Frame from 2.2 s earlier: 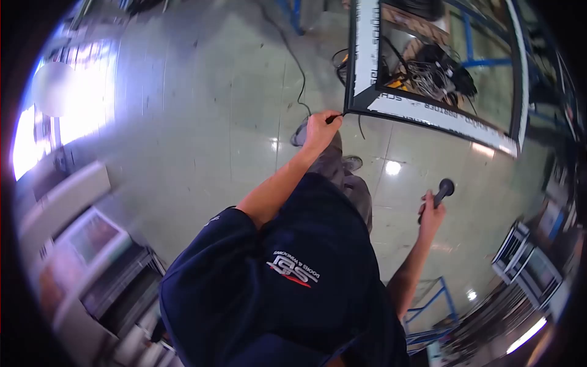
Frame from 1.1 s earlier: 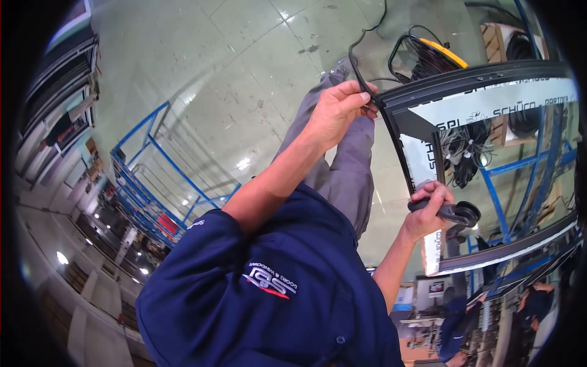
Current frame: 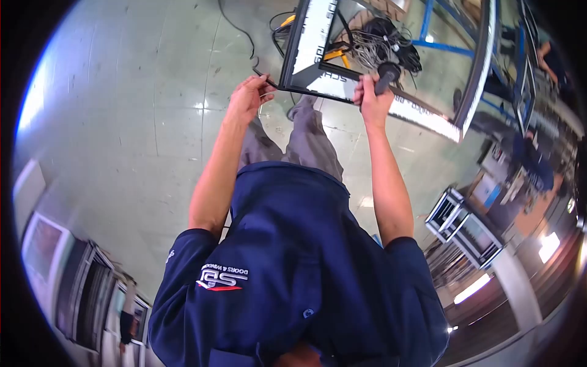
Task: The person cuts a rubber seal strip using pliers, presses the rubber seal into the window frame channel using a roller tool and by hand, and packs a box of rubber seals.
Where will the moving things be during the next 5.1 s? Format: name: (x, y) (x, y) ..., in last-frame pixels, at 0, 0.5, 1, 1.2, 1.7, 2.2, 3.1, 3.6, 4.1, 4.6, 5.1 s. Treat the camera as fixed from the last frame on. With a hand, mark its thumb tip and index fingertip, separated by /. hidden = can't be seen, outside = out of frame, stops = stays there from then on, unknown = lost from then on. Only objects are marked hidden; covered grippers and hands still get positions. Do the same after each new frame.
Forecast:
black seal roller tool: (384, 81) (365, 101) (302, 118) (315, 59) (280, 20) (275, 21) (270, 25) (269, 26) (266, 29) (283, 0) outside
black rubber seal strip: (255, 66) (249, 56) (254, 30) (277, 46) (282, 62) (279, 63) (274, 55) (273, 57) (280, 57) (285, 31) (278, 31)
left hand: (263, 77)/(268, 76) (234, 49)/(239, 49) (281, 60)/(284, 52) (281, 68)/(286, 59) (282, 83)/(279, 80) (275, 86)/(276, 82) (276, 83)/(275, 81) (274, 84)/(274, 85) (275, 77)/(278, 76) (277, 76)/(275, 78) (277, 72)/(275, 76)
right hand: (366, 76)/(360, 81) (350, 94)/(343, 91) (289, 102)/(288, 98) (293, 55)/(295, 58) (269, 36)/(266, 31) (267, 39)/(265, 37) (260, 41)/(255, 44) (259, 42)/(255, 45) (258, 44)/(267, 49) (261, 5)/(259, 11) (259, 8)/(256, 13)

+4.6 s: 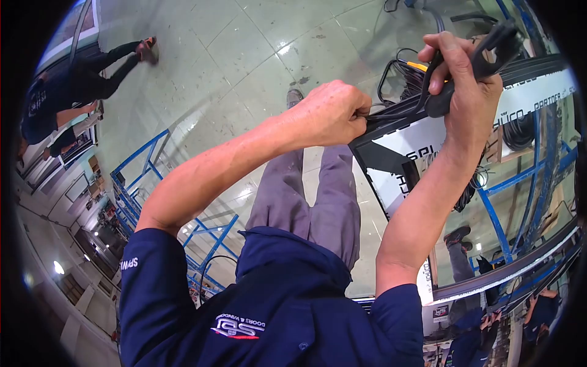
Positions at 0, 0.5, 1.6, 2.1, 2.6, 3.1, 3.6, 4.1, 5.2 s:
black seal roller tool: (477, 66) (477, 63) (464, 55) (468, 50) (466, 47) (461, 44) (463, 43) (462, 42) (458, 48)
black rubber seal strip: (425, 90) (418, 80) (408, 87) (417, 88) (418, 86) (419, 88) (420, 85) (420, 89) (416, 104)
left hand: (357, 120)/(353, 118) (363, 118)/(355, 117) (379, 110)/(377, 108) (389, 109)/(388, 107) (394, 107)/(388, 105) (397, 107)/(394, 105) (399, 104)/(399, 102) (374, 115)/(387, 109) (357, 131)/(361, 123)
right hand: (449, 36)/(434, 37) (440, 34)/(426, 33) (432, 26)/(424, 24) (434, 24)/(426, 31) (432, 25)/(426, 29) (430, 25)/(425, 32) (433, 24)/(427, 31) (435, 26)/(432, 40) (445, 41)/(446, 60)

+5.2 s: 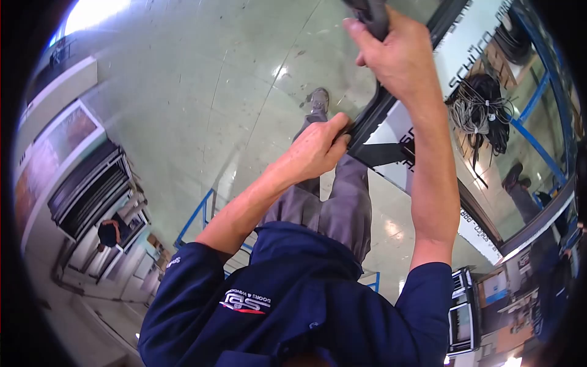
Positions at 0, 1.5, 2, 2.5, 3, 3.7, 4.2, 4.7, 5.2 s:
black seal roller tool: (376, 18) (364, 19) (360, 18) (360, 17) (367, 21) (363, 18) (369, 32) (364, 22) (374, 16)
black rubber seal strip: (377, 92) (365, 85) (365, 84) (365, 82) (362, 82) (362, 86) (365, 87) (362, 83) (364, 79)
left hand: (345, 139)/(347, 129) (332, 149)/(343, 141) (328, 149)/(339, 139) (331, 148)/(341, 140) (340, 153)/(340, 136) (328, 146)/(325, 142) (333, 143)/(329, 140) (328, 144)/(324, 142) (335, 136)/(338, 133)
right hand: (358, 23)/(375, 36) (333, 25)/(340, 22) (331, 27)/(339, 22) (330, 27)/(339, 25) (324, 28)/(335, 15) (328, 28)/(335, 17) (333, 28)/(341, 25) (329, 24)/(337, 20) (331, 21)/(339, 9)

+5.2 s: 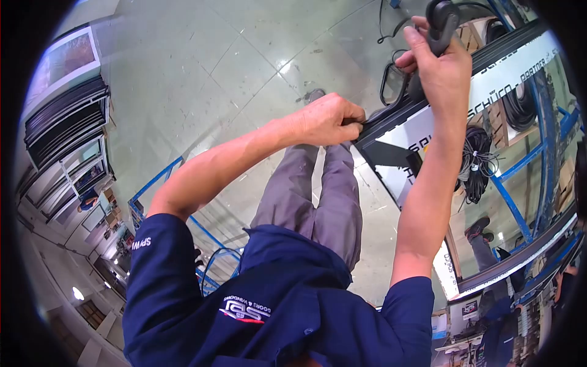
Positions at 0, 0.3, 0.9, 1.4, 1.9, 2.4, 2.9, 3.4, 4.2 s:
black seal roller tool: (438, 40) (435, 46) (432, 45) (436, 45) (433, 44) (435, 46) (436, 45) (439, 44) (363, 226)
black rubber seal strip: (405, 86) (400, 91) (395, 88) (400, 83) (400, 85) (402, 83) (401, 83) (400, 84) (377, 45)
left hand: (353, 128)/(355, 128) (344, 142)/(362, 134) (354, 142)/(359, 139) (348, 143)/(358, 139) (349, 143)/(353, 142) (351, 142)/(352, 141) (350, 147)/(356, 128) (374, 120)/(379, 107) (385, 121)/(387, 110)
right hand: (405, 27)/(410, 22) (408, 32)/(414, 24) (400, 31)/(405, 24) (404, 31)/(409, 22) (402, 28)/(407, 21) (403, 28)/(407, 22) (405, 30)/(411, 23) (408, 29)/(413, 23) (369, 207)/(372, 191)

